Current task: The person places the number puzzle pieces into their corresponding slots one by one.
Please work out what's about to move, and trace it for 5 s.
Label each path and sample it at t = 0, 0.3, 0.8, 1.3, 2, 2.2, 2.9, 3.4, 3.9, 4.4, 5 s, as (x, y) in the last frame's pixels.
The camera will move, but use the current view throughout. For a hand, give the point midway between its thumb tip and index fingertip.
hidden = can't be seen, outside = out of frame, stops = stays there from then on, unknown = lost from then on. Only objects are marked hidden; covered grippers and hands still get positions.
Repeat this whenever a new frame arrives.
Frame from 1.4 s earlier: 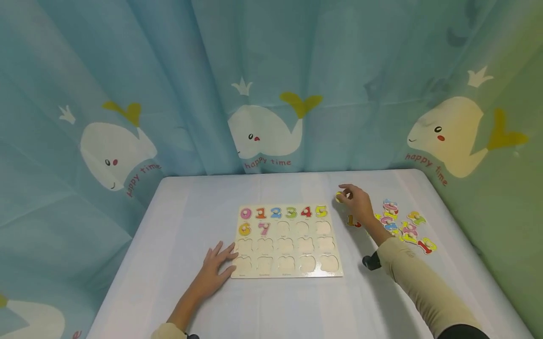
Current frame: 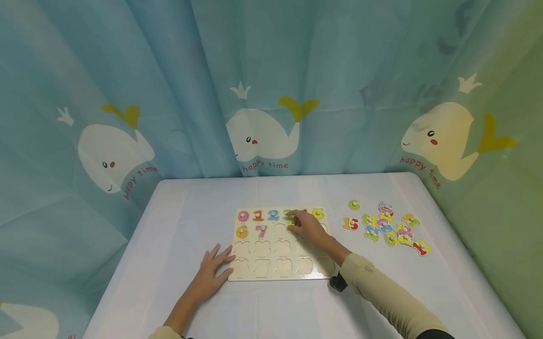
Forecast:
yellow number 8 puzzle piece: (294, 223) (283, 226) (279, 228) stops
green number 9 puzzle piece: (355, 204) (355, 204) (355, 204) (355, 204) (355, 204) (355, 204) (354, 203) (353, 204) (346, 206) (321, 218) (302, 227)
right hand: (287, 222) (279, 223) (274, 226) (275, 226) (315, 206) (327, 202) (354, 201) (353, 201) (344, 203) (319, 214) (299, 224)

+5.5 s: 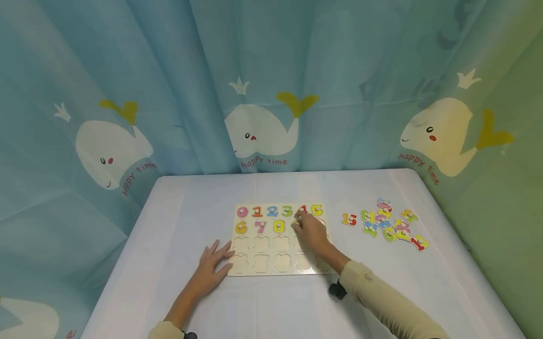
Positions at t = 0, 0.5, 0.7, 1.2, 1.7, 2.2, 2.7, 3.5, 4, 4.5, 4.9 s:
blue and pink number 10 puzzle piece: (384, 203) (384, 203) (384, 203) (384, 203) (384, 203) (384, 203) (384, 203) (352, 199) (323, 219) (318, 224) (318, 225)
right hand: (294, 221) (294, 222) (296, 223) (308, 224) (334, 217) (389, 200) (390, 199) (354, 195) (322, 215) (318, 220) (317, 223)

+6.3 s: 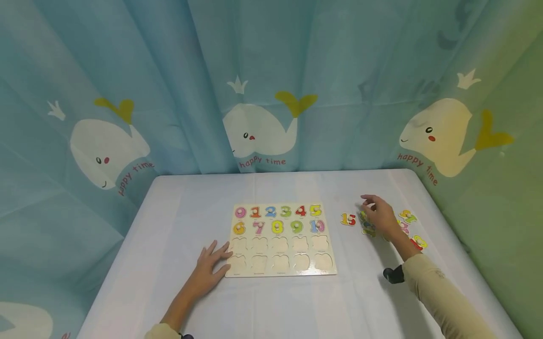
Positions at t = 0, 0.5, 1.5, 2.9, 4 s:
yellow and red number 11 puzzle piece: (383, 211) (382, 209) (358, 211) (255, 241) (239, 239)
right hand: (363, 203) (383, 207) (356, 203) (249, 241) (234, 241)

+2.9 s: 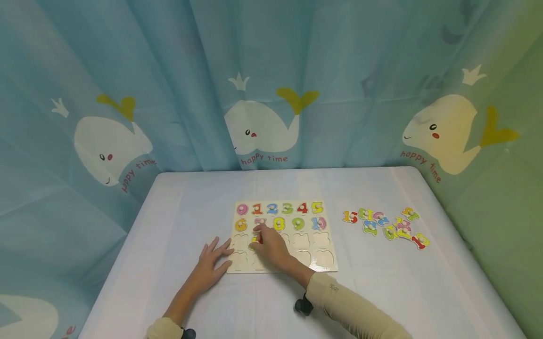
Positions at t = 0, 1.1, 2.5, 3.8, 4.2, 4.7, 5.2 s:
yellow and red number 11 puzzle piece: (256, 238) (240, 236) (241, 242) stops
right hand: (251, 238) (235, 238) (294, 217) (395, 210) (383, 214) (370, 225) (363, 224)

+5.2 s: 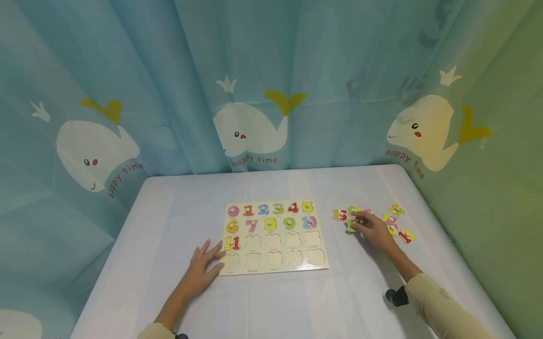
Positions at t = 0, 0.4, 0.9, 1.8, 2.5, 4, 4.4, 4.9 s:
green and blue number 12 puzzle piece: (350, 226) (327, 228) (299, 236) (262, 242) (252, 241) stops
right hand: (352, 221) (326, 224) (297, 232) (258, 241) (249, 241) (247, 240) (260, 232) (305, 216)

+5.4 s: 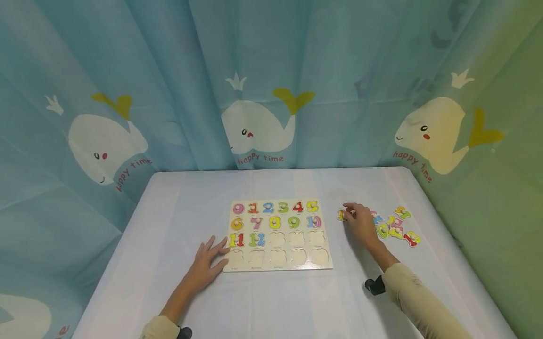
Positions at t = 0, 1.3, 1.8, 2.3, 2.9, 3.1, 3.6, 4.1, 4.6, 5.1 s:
yellow and green number 13 puzzle piece: hidden (357, 212) (328, 219) (292, 238) (275, 238) stops
right hand: (345, 209) (355, 207) (326, 212) (291, 228) (274, 230) (273, 231) (273, 233) (291, 224) (312, 218) (339, 215)

